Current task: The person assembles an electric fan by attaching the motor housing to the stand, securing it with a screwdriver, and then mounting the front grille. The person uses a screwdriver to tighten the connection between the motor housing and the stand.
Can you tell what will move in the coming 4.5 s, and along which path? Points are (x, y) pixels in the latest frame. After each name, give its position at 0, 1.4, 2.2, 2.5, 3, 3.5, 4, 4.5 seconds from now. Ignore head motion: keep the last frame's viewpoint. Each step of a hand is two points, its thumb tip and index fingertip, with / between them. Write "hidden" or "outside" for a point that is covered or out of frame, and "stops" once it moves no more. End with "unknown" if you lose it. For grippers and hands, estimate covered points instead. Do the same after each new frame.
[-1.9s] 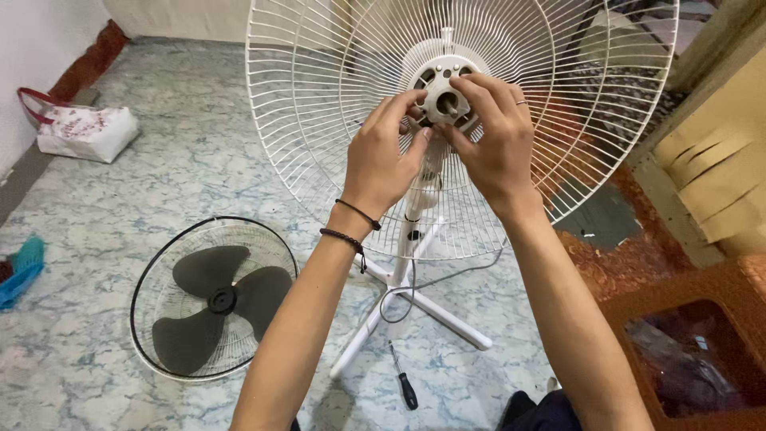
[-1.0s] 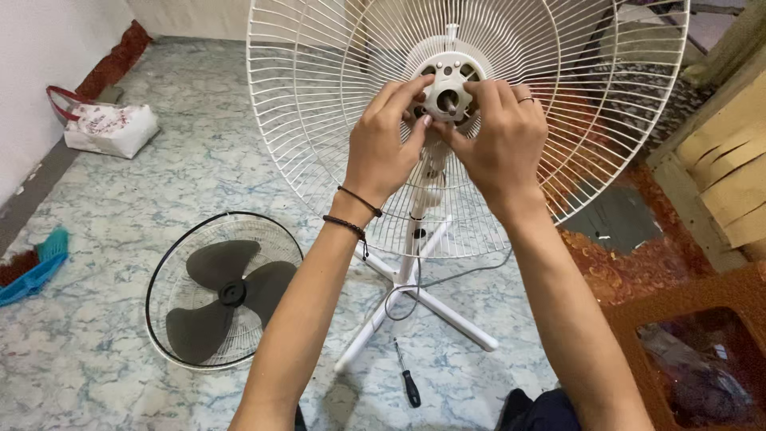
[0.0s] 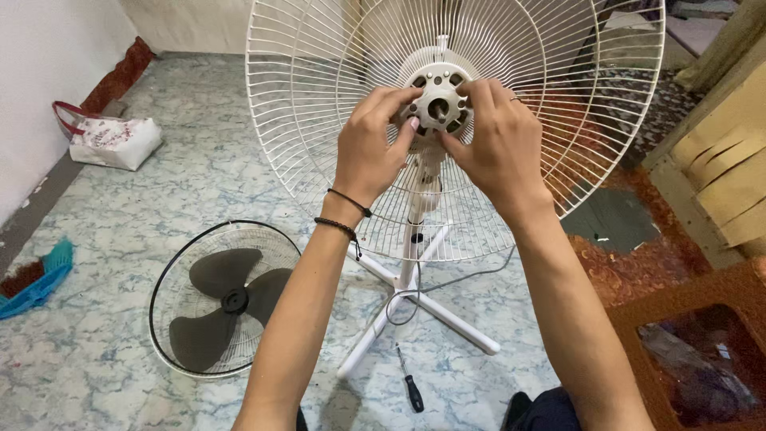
left hand: (414, 122)/(419, 92) (408, 126)/(417, 89) (438, 140)/(420, 80) (447, 127)/(418, 76) (456, 129)/(422, 65) (463, 142)/(423, 69) (462, 155)/(419, 70) (441, 166)/(423, 73)

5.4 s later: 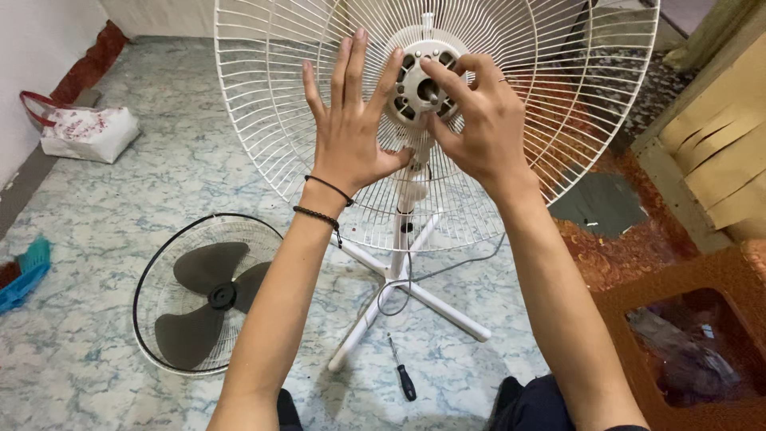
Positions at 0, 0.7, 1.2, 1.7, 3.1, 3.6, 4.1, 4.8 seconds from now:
left hand: (416, 153)/(400, 52) (424, 149)/(399, 60) (420, 146)/(391, 59) (420, 146)/(393, 59) (426, 141)/(392, 61) (415, 148)/(390, 64) (429, 139)/(400, 58) (429, 142)/(402, 64)
right hand: (422, 113)/(440, 62) (421, 114)/(433, 62) (423, 117)/(430, 55) (422, 118)/(426, 63) (407, 113)/(440, 63) (421, 125)/(439, 68) (432, 116)/(431, 59) (421, 119)/(447, 66)

